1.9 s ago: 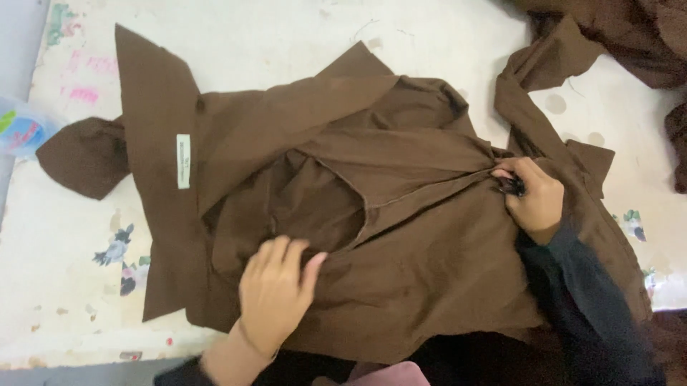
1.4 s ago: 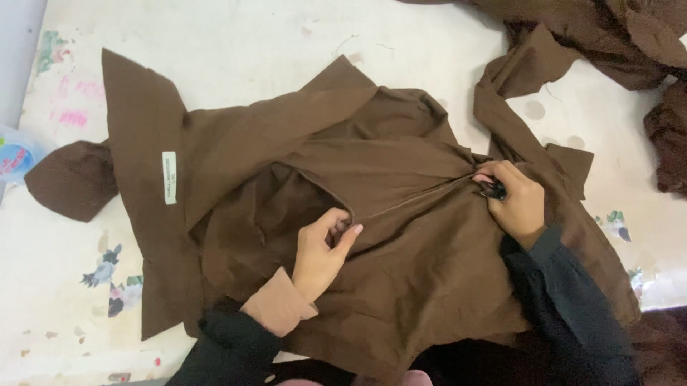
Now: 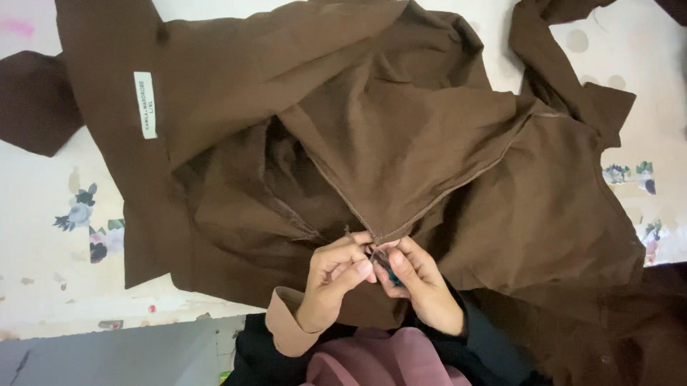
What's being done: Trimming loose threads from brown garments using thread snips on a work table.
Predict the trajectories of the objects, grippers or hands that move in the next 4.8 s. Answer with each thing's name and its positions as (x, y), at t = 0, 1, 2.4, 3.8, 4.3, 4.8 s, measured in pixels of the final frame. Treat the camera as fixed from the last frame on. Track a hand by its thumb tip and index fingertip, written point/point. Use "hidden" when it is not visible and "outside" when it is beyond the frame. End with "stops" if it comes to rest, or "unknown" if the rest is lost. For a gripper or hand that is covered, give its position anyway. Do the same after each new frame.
brown shirt with white label: (343, 161) (347, 172) (342, 186) (370, 176) (348, 182) (336, 191)
black and teal thread snips: (389, 269) (411, 263) (345, 301) (344, 197) (487, 259) (471, 280)
thin brown fabric scrap: (367, 251) (240, 277) (230, 297) hidden hidden hidden
left hand: (368, 263)/(373, 283) (289, 244)/(288, 252) (294, 263)/(277, 255) (291, 197)/(235, 164) (203, 289)/(194, 301) (193, 310)/(182, 321)
right hand: (396, 256)/(373, 256) (399, 268)/(386, 248) (351, 295)/(325, 303) (352, 210)/(340, 168) (477, 226)/(469, 230) (449, 251)/(451, 250)

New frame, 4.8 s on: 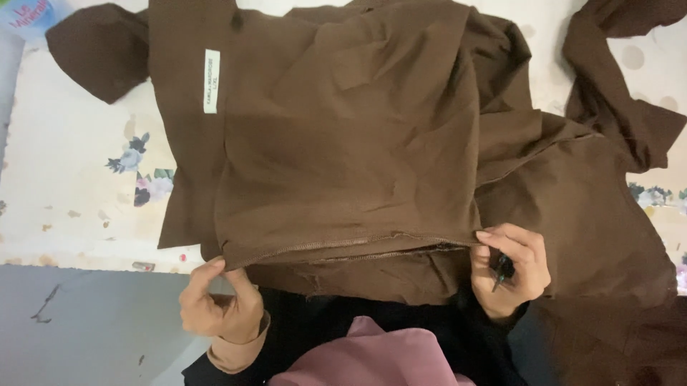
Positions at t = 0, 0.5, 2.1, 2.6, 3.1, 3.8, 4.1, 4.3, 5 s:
brown shirt with white label: (376, 166) (377, 163) hidden (435, 152) (396, 171) (432, 137) (443, 168) (435, 168) (464, 176)
black and teal thread snips: (501, 268) (547, 301) hidden (525, 151) (668, 244) (662, 236) (659, 232) (657, 230) (417, 269)
left hand: (225, 259)/(214, 267) (360, 311)/(362, 309) (183, 97)/(187, 140) (287, 135)/(269, 140) (112, 242)/(104, 241) outside (302, 249)/(281, 230) (328, 251)/(296, 234) (276, 158)/(280, 163)
right hand: (481, 238)/(484, 237) (527, 264)/(522, 258) unknown

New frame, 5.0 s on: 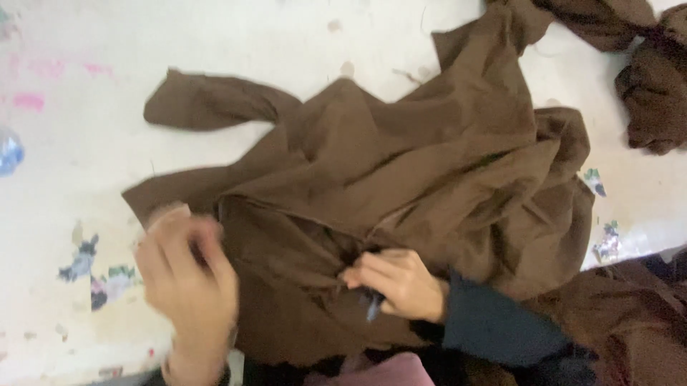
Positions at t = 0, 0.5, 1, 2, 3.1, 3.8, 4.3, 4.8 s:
brown shirt with white label: (386, 209) (366, 220) (358, 218) (340, 225) (361, 216) (378, 205) stops
black and teal thread snips: (371, 301) (434, 321) (407, 298) (356, 331) (426, 240) (423, 275) (431, 273) (417, 268)
left hand: (216, 232)/(220, 237) (302, 310)/(292, 319) (328, 349)/(328, 352) (341, 375)/(344, 377) (336, 315)/(322, 283) (372, 254)/(364, 267) (362, 251)/(357, 265) (363, 254)/(357, 264)
right hand: (352, 285)/(344, 282) (396, 313)/(393, 308) (377, 285)/(374, 268) (341, 338)/(338, 329) (412, 226)/(412, 217) (398, 244)/(391, 247) (417, 276)/(427, 254) (402, 265)/(405, 256)

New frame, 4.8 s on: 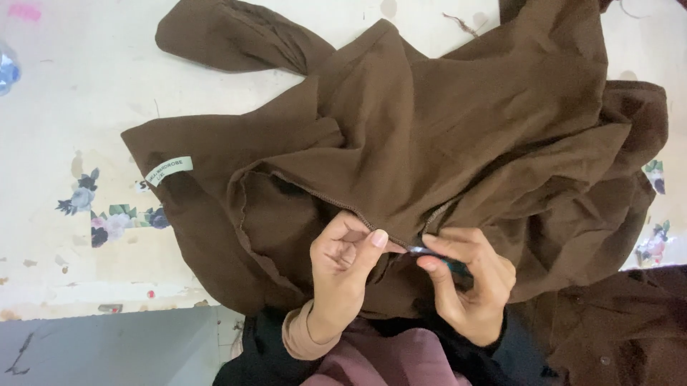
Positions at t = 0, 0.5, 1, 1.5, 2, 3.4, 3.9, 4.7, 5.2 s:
brown shirt with white label: (403, 177) (403, 181) (415, 182) (408, 188) (360, 222) (355, 221) (343, 239) (344, 257) (349, 145)
black and teal thread snips: (442, 259) (447, 248) (527, 225) (527, 231) (615, 246) hidden (509, 260) (648, 176) hidden
left hand: (383, 235)/(374, 245) (306, 246)/(263, 225) (318, 261)/(270, 244) (238, 318)/(255, 303) (238, 290)/(179, 262) (185, 290)/(181, 305) (166, 285)/(138, 258) (167, 230)/(160, 230) outside
right hand: (425, 253)/(430, 244) (441, 229)/(425, 216) (510, 195)/(522, 197) (506, 229)/(517, 217) (595, 207)/(617, 178) (625, 282)/(636, 282) (507, 252)/(492, 220) (631, 163)/(626, 153) unknown

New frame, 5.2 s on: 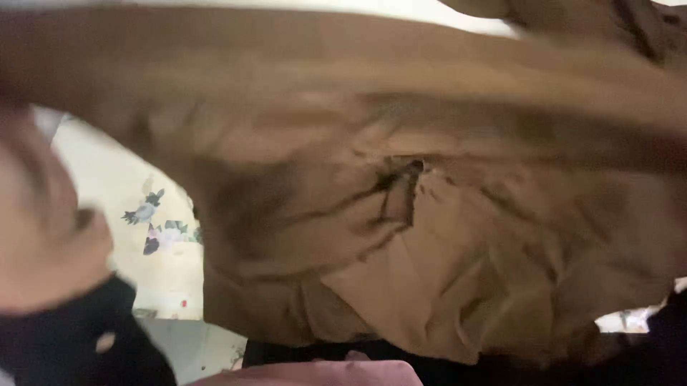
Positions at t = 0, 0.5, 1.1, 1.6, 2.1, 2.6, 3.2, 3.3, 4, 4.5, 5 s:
brown shirt with white label: (386, 182) (380, 271) (369, 279) (375, 273) (369, 272) (376, 280) (395, 251) (395, 252) (377, 258) (374, 268) (376, 268)
black and teal thread snips: hidden hidden (362, 259) (448, 245) (519, 240) (525, 239) (483, 237) (475, 237) (433, 238) (441, 231) (441, 230)
left hand: (113, 230)/(34, 79) (195, 248)/(191, 248) (238, 221)/(232, 222) (286, 252)/(279, 252) (150, 232)/(138, 242) (249, 228)/(233, 213) (405, 216)/(402, 234) (407, 217)/(399, 235) (406, 218)/(407, 234) (362, 255)/(360, 250) (350, 224)/(351, 227)

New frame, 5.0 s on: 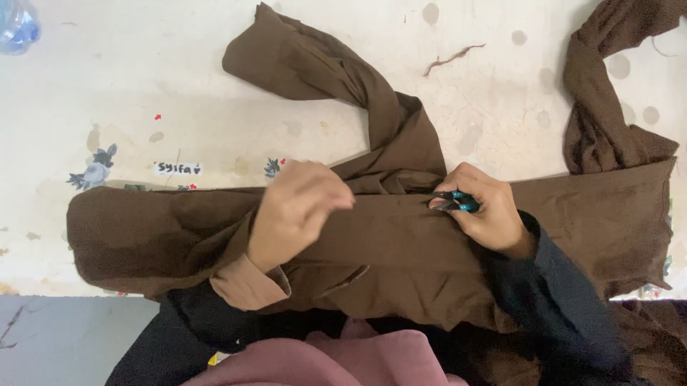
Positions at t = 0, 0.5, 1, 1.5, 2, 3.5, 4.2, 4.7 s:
brown shirt with white label: (376, 241) (383, 246) (395, 260) (388, 261) (372, 262) (353, 242) (397, 254) (401, 242)
black and teal thread snips: (455, 202) (498, 204) (528, 211) (537, 201) (448, 216) (509, 182) (554, 190) (600, 200)
left hand: (349, 202)/(351, 204) (356, 174)/(351, 173) (418, 205)/(427, 209) (393, 198)/(395, 206) (398, 211)/(403, 212) (287, 162)/(311, 178) (446, 197)/(403, 209) (413, 180)/(412, 177)
right hand: (435, 199)/(433, 199) (464, 204)/(467, 203) (500, 216)/(501, 208) (508, 213)/(511, 169) (435, 219)/(430, 199) (461, 194)/(459, 192) (505, 191)/(504, 187) (549, 202)/(553, 181)

